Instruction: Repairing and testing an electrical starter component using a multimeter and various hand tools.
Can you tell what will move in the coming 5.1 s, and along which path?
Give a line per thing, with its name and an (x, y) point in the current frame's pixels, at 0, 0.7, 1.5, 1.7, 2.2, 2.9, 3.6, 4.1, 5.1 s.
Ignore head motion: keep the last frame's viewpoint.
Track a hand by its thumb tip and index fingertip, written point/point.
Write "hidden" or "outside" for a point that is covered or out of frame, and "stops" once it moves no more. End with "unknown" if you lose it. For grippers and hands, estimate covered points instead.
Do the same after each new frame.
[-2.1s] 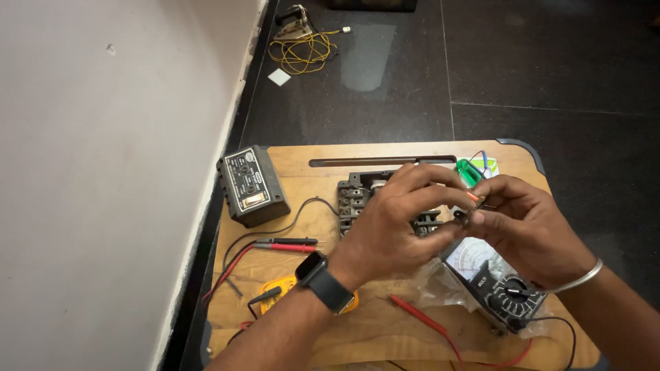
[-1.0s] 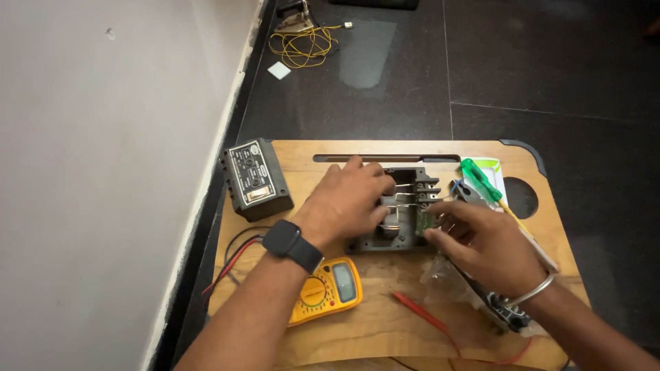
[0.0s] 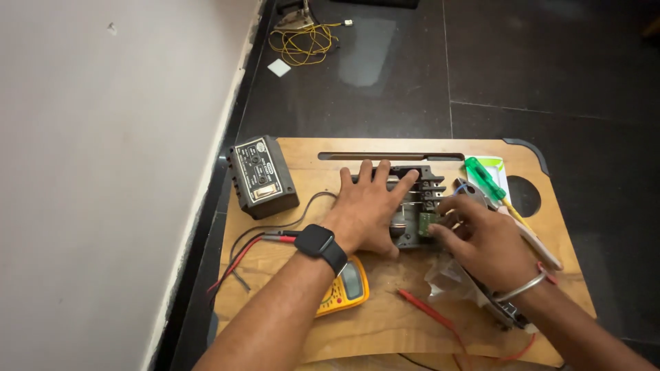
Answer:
small coil component with blue wires: (447, 216) (425, 214) (415, 212) (418, 212) (418, 209) (417, 217) (425, 182) (430, 174) (422, 176)
left hand: (389, 255)/(413, 169) (388, 257)/(411, 169) (406, 233)/(404, 209) (408, 233)/(403, 209) (409, 225)/(403, 210) (409, 236)/(409, 200) (410, 172)/(400, 167) (415, 173)/(404, 144) (428, 183)/(417, 159)
right hand: (434, 230)/(440, 211) (414, 229)/(420, 217) (436, 225)/(426, 204) (440, 226)/(430, 206) (437, 229)/(434, 216) (438, 226)/(434, 206) (448, 197)/(442, 190) (446, 186)/(437, 184) (437, 201)/(461, 185)

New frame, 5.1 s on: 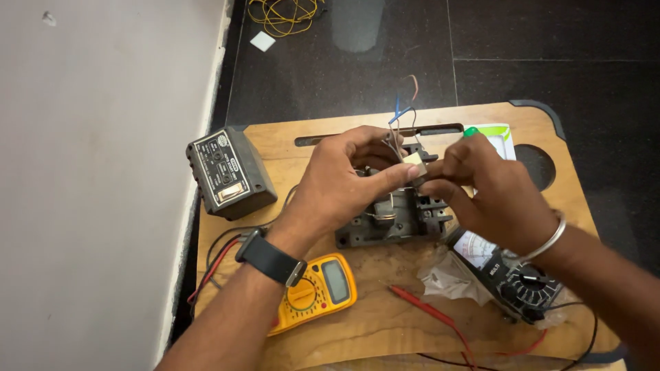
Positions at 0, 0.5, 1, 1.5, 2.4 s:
dark grey starter base housing: (392, 206) (390, 193) (391, 192) (388, 193) (397, 203)
small coil component with blue wires: (409, 162) (407, 198) (408, 205) (403, 200) (389, 157)
left hand: (414, 172)/(402, 142) (408, 212)/(400, 180) (408, 226)/(402, 188) (401, 219)/(394, 183) (401, 155)/(389, 158)
right hand: (430, 188)/(456, 167) (445, 224)/(446, 212) (441, 245)/(444, 226) (427, 241)/(420, 230) (439, 174)/(437, 177)

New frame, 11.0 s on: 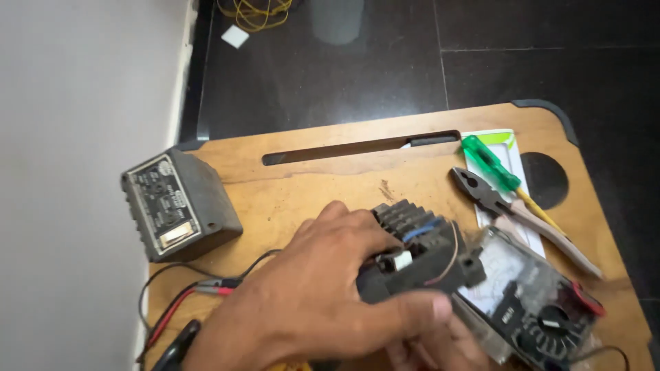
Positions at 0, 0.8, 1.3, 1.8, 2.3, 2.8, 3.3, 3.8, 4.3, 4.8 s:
dark grey starter base housing: (412, 263) (403, 266) (397, 263) (397, 265) (398, 265) (399, 263) (400, 260) (401, 260) (401, 263) (400, 266)
left hand: (417, 302)/(397, 285) (398, 303)/(381, 244) (396, 300)/(385, 265) (394, 299)/(388, 257) (398, 298)/(388, 255) (398, 297)/(389, 253) (398, 294)/(387, 253) (403, 294)/(391, 251) (407, 302)/(393, 263) (399, 302)/(388, 263)

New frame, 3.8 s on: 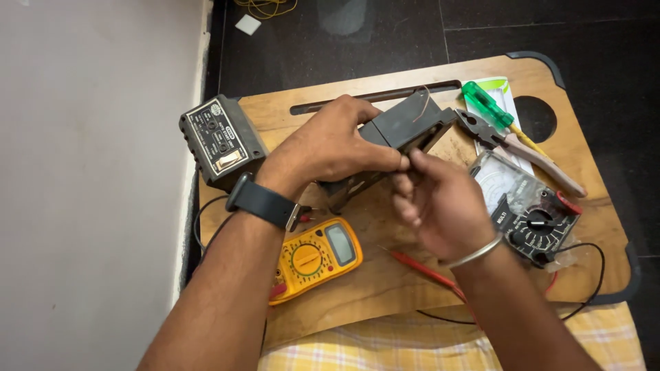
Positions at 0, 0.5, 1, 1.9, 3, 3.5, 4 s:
right hand: (418, 155)/(406, 170) (404, 157)/(414, 162) (403, 154)/(411, 154) (420, 150)/(408, 163) (420, 149)/(411, 167) (398, 155)/(411, 157) (420, 150)/(408, 175)

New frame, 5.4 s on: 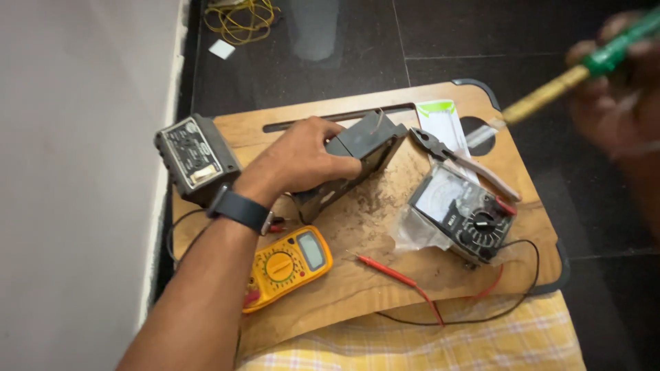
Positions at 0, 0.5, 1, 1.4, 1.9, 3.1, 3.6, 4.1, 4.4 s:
dark grey starter base housing: (356, 160) (358, 154) (351, 156) (348, 153) (346, 152) (345, 153) stops
green-handled screwdriver: (583, 71) (533, 123) (475, 182) (468, 160) (486, 162) (474, 162) (464, 186) (462, 185) (455, 188)
left hand: (351, 167)/(346, 153) (351, 165)/(348, 151) (348, 161)/(343, 150) (340, 149)/(337, 140) (341, 142)/(334, 139) (344, 145)/(335, 143) (343, 143)/(334, 143) (342, 143)/(332, 143) (340, 144)/(334, 136)
right hand: (605, 51)/(597, 60) (577, 95)/(582, 65) (509, 162)/(510, 173) (510, 152)/(499, 162) (528, 157)/(532, 162) (520, 156)/(523, 161) (488, 209)/(513, 195) (469, 215)/(487, 191) (474, 192)/(478, 206)

